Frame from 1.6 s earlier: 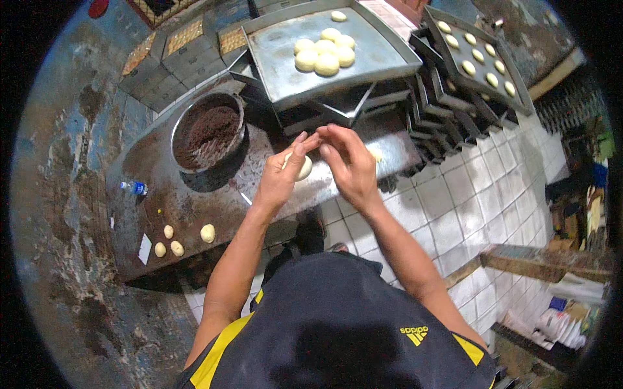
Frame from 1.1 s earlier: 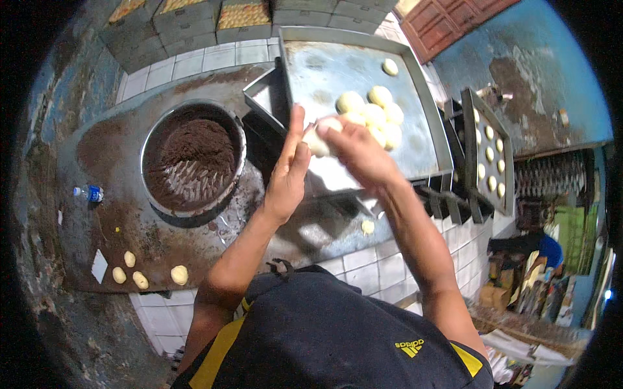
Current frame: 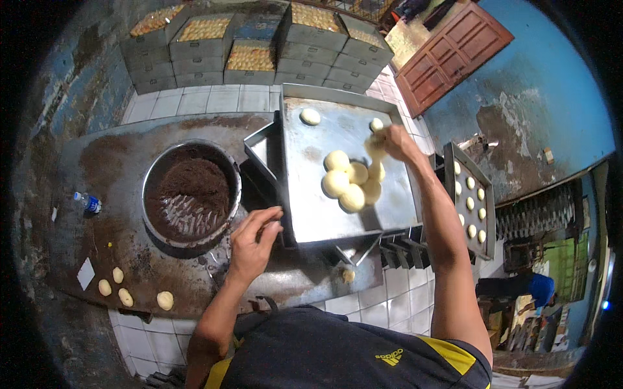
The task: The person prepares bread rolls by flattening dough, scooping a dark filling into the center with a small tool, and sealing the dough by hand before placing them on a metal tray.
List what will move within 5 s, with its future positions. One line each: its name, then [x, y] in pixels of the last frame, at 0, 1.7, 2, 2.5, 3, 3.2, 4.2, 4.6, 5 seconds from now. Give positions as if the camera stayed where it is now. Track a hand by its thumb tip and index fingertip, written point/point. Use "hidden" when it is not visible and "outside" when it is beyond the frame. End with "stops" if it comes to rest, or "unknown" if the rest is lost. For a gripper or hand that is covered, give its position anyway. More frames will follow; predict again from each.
pale dough ball: [376, 147] [352, 277] [359, 294] [266, 309] [170, 290] [149, 274] [163, 221] [206, 273] [279, 317]
small metal spoon: [213, 260] [213, 260] [213, 260] [213, 260] [206, 267] [204, 270] [175, 237] hidden hidden
small dough scrap: [348, 276] [381, 291] [368, 286] [348, 277] stops
left hand: [272, 226]/[272, 208] [358, 286]/[358, 273] [355, 285]/[357, 283] [239, 297]/[240, 288] [183, 295]/[167, 276] [161, 278]/[150, 263] [167, 223]/[156, 210] [219, 282]/[202, 254] [292, 314]/[289, 301]
right hand: [372, 144]/[370, 136] [382, 306]/[388, 293] [365, 300]/[373, 285] [273, 305]/[274, 289] [216, 279]/[221, 275] [200, 273]/[202, 268] [185, 254]/[174, 240] [215, 270]/[221, 249] [292, 320]/[300, 306]

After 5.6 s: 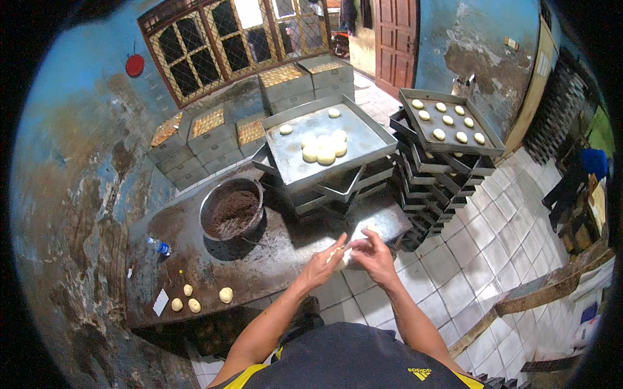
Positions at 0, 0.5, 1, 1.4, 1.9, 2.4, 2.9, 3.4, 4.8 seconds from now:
pale dough ball: [341, 255] [333, 205] [347, 126] stops
left hand: [346, 256]/[343, 235] [324, 198]/[340, 191] [273, 166]/[269, 155] [256, 175]/[254, 165] [245, 194]/[238, 187] [293, 241]/[281, 230] [300, 277]/[283, 267] [272, 377]/[249, 372] outside
right hand: [355, 251]/[357, 235] [329, 212]/[334, 204] [346, 131]/[350, 121] [343, 118]/[344, 118] [324, 106]/[325, 103] [344, 217]/[335, 217] [328, 275]/[319, 271] [311, 335]/[301, 329] outside

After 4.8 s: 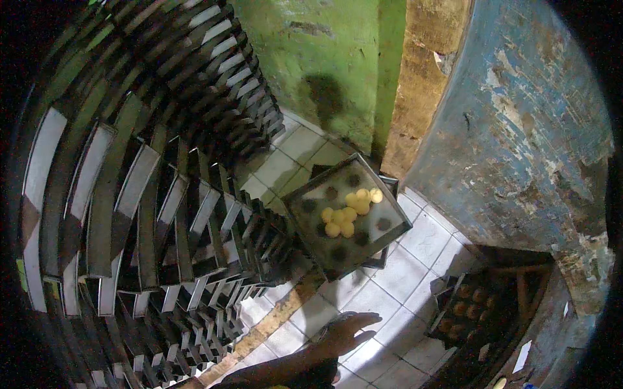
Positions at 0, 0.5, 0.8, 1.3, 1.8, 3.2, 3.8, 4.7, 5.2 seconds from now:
left hand: [373, 335]/[378, 318] [423, 235]/[408, 181] [475, 108]/[460, 63] [473, 129]/[479, 104] [477, 128]/[483, 106] outside unknown
right hand: [370, 361]/[374, 356] [417, 337]/[419, 332] [441, 229]/[443, 228] [402, 114]/[405, 114] [388, 107]/[391, 108] outside unknown

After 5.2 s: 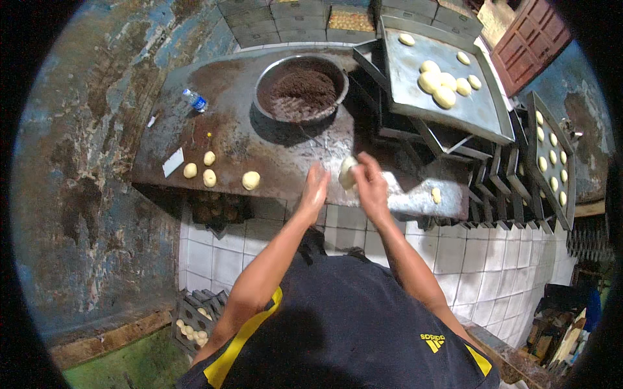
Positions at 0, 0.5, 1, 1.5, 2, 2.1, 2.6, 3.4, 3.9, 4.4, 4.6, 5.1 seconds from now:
pale dough ball: [348, 172] [263, 153] [259, 135] [243, 123] [250, 120] [251, 119] [262, 124] [353, 183] [387, 204] [421, 148] [427, 102] [437, 58]
small metal spoon: [310, 138] [312, 137] [316, 121] [322, 120] [308, 120] [297, 106] [283, 134] [307, 157] [307, 157] [307, 157] hidden hidden
left hand: [332, 170]/[330, 166] [275, 165]/[265, 140] [263, 141]/[256, 116] [250, 126]/[248, 112] [254, 122]/[251, 110] [257, 120]/[252, 109] [269, 127]/[264, 115] [364, 183]/[369, 177] [396, 213]/[407, 195] [422, 128]/[435, 135] [423, 87]/[427, 87] [351, 78]/[350, 71]
right hand: [352, 174]/[354, 164] [318, 149]/[320, 144] [321, 133]/[324, 135] [324, 122]/[330, 126] [309, 121]/[309, 124] [299, 109]/[296, 114] [292, 147]/[290, 136] [361, 188]/[371, 181] [403, 210]/[411, 194] [421, 145]/[417, 140] [430, 90]/[421, 98] [433, 55]/[434, 49]

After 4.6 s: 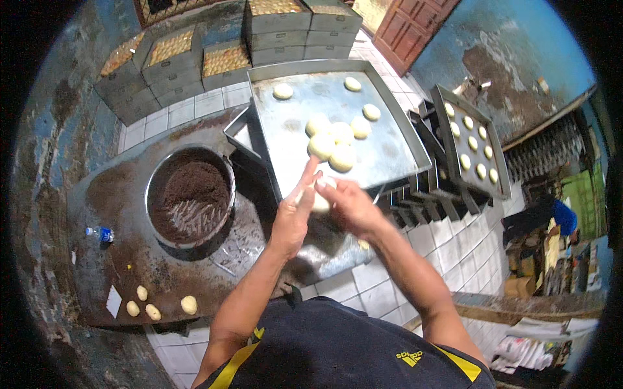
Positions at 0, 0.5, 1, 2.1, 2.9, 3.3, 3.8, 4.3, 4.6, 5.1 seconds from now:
pale dough ball: [322, 194] [319, 94] [321, 88] stops
pale dough ball: [360, 127] [360, 127] [366, 128] [366, 276] [380, 250] [350, 272] [235, 308] [157, 270] [148, 245] [162, 226]
small metal spoon: hidden hidden hidden hidden hidden hidden [218, 272] [203, 216] [219, 210] [184, 241]
left hand: [312, 189]/[317, 172] [229, 187]/[225, 173] [252, 205]/[249, 185] [364, 276]/[360, 267] [380, 256]/[377, 240] [333, 253]/[340, 260] [242, 304]/[235, 294] [172, 271]/[162, 258] [163, 246]/[154, 236] [173, 224]/[160, 215]
right hand: [321, 177]/[313, 183] [314, 92]/[314, 83] [363, 122]/[360, 118] [369, 276]/[368, 270] [389, 269]/[400, 246] [349, 274]/[352, 249] [227, 286]/[233, 284] [203, 221]/[198, 212] [217, 210]/[219, 208] [189, 247]/[179, 237]

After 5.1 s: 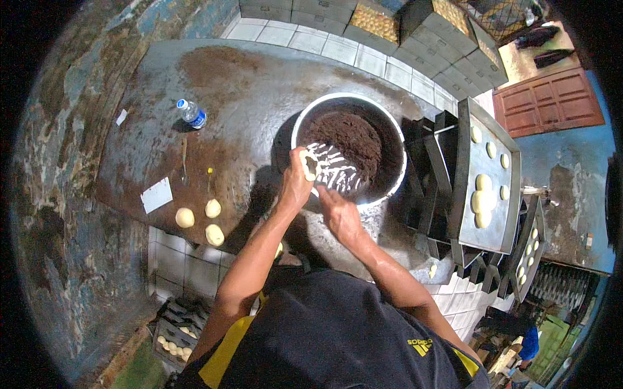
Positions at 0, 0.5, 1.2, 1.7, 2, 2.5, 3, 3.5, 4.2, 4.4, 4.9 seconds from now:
pale dough ball: [309, 164] [338, 238] [408, 310] [456, 291] [507, 225] [492, 232] [496, 230] [502, 227] stops
pale dough ball: [491, 200] [491, 200] [491, 200] [491, 200] [491, 200] [491, 200] [490, 201] [483, 302] [336, 283] [315, 263] [296, 177]
small metal spoon: [316, 191] [348, 256] [348, 256] [348, 256] [348, 256] [348, 256] [348, 256] [348, 256] [338, 252] [330, 227] [360, 184]
left hand: [314, 167]/[303, 148] [343, 247]/[340, 220] [409, 311]/[422, 290] [463, 286]/[462, 274] [474, 240]/[475, 207] [436, 183]/[437, 163] [467, 230]/[474, 216] [484, 284]/[473, 286] [342, 278]/[337, 265] [330, 268]/[312, 236] [308, 186]/[284, 146]
right hand: [328, 204]/[321, 188] [350, 237]/[363, 213] [414, 311]/[425, 294] [457, 287]/[446, 276] [506, 222]/[506, 218] [493, 209]/[504, 202] [490, 197]/[487, 191] [477, 299]/[483, 293] [355, 273]/[352, 265] [337, 237]/[337, 230] [361, 185]/[361, 188]

